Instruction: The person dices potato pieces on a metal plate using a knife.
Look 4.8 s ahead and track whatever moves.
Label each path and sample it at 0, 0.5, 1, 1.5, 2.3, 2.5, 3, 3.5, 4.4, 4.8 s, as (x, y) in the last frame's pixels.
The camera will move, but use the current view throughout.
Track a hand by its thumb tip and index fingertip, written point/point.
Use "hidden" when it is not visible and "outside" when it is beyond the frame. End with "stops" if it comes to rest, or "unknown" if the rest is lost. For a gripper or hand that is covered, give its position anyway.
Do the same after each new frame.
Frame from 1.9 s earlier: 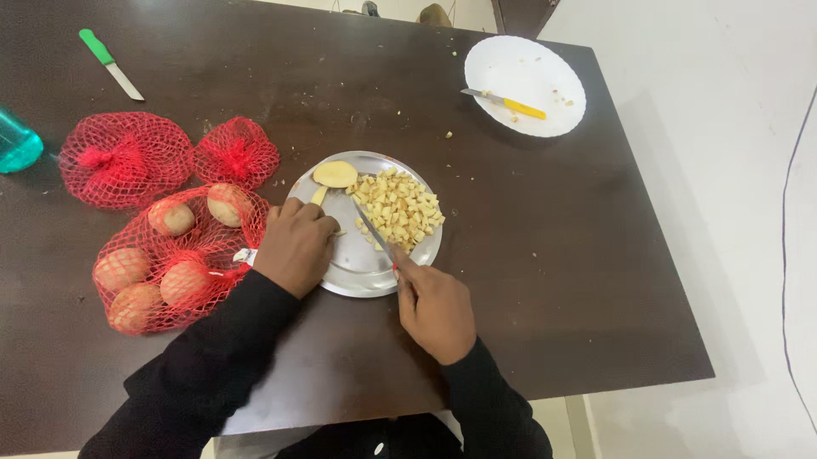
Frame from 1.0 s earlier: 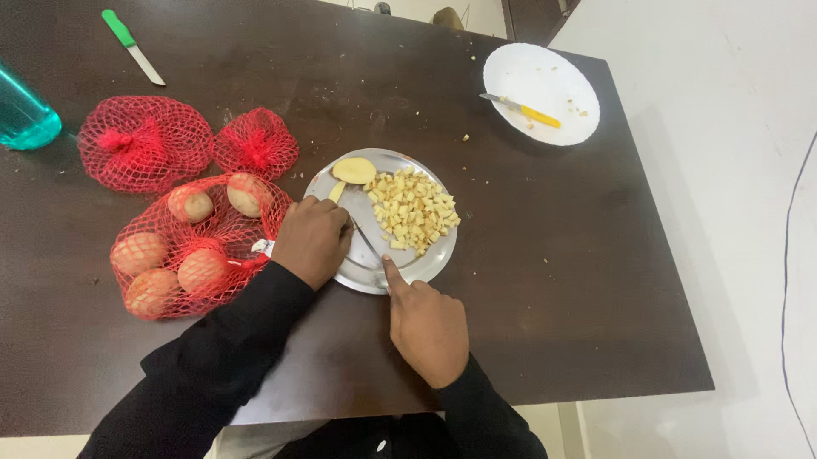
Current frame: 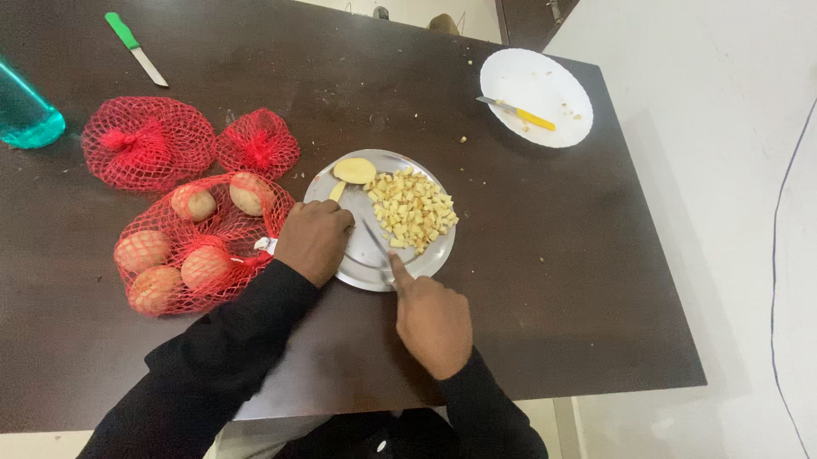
red-handled knife: (380, 245) (405, 236) (375, 252) (369, 249) (369, 255) (375, 267) (387, 254) (371, 263) (375, 267) (379, 254)
left hand: (351, 230)/(347, 230) (350, 231)/(354, 227) (353, 229)/(346, 228) (353, 230)/(345, 230) (352, 235)/(344, 233) (350, 235)/(343, 234) (352, 246)/(348, 236) stops
right hand: (405, 291)/(397, 254) (422, 270)/(417, 238) (393, 289)/(390, 255) (391, 294)/(381, 254) (397, 308)/(384, 260) (403, 316)/(389, 272) (407, 299)/(400, 262) (393, 309)/(387, 270) (403, 313)/(391, 273) (401, 300)/(391, 261)

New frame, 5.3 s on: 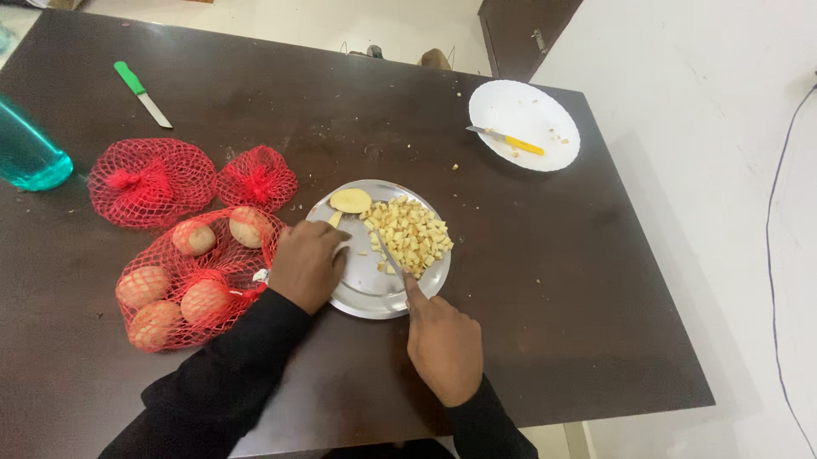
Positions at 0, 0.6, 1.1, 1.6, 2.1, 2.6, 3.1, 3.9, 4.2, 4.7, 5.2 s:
red-handled knife: (393, 261) (387, 268) (385, 263) (386, 265) (384, 265) (375, 266) (374, 267) (372, 266) (369, 263) (370, 267) (390, 262)
potato strip: (334, 221) (344, 228) (347, 234) (354, 253) (355, 247) (355, 246) (356, 247) (354, 245) (353, 246) (355, 247) (346, 246)
left hand: (345, 255)/(350, 241) (328, 241)/(324, 234) (344, 245)/(340, 227) (347, 259)/(346, 255) (351, 252)/(348, 253) (351, 251)/(347, 253) (352, 250)/(347, 254) (352, 251)/(345, 250) (352, 250)/(346, 251) (352, 250)/(347, 251) (350, 251)/(340, 246)
right hand: (417, 309)/(409, 270) (412, 317)/(405, 281) (409, 311)/(404, 271) (406, 307)/(402, 274) (403, 306)/(398, 272) (396, 312)/(388, 277) (399, 313)/(389, 273) (393, 308)/(389, 273) (391, 306)/(379, 267) (392, 313)/(383, 274) (410, 306)/(404, 268)

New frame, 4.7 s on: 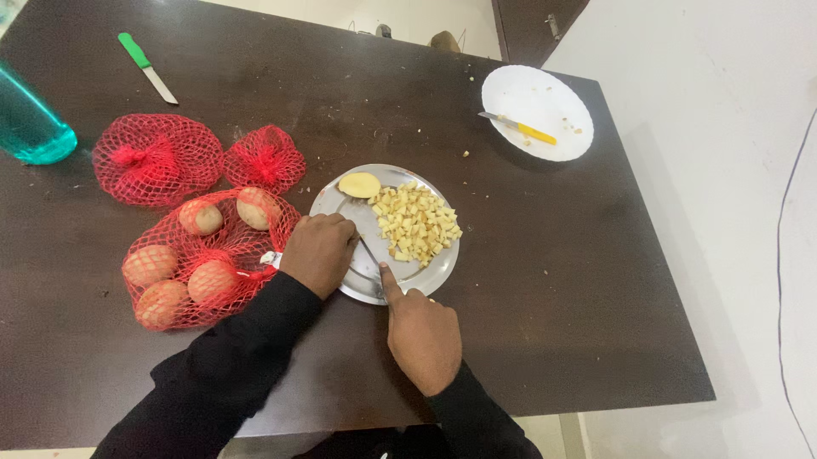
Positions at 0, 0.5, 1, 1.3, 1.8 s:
red-handled knife: (373, 258) (394, 253) (373, 258) (369, 256) (368, 253)
right hand: (394, 304)/(386, 265) (413, 297)/(408, 259) (395, 304)/(389, 267) (393, 301)/(383, 263) (393, 299)/(380, 256)

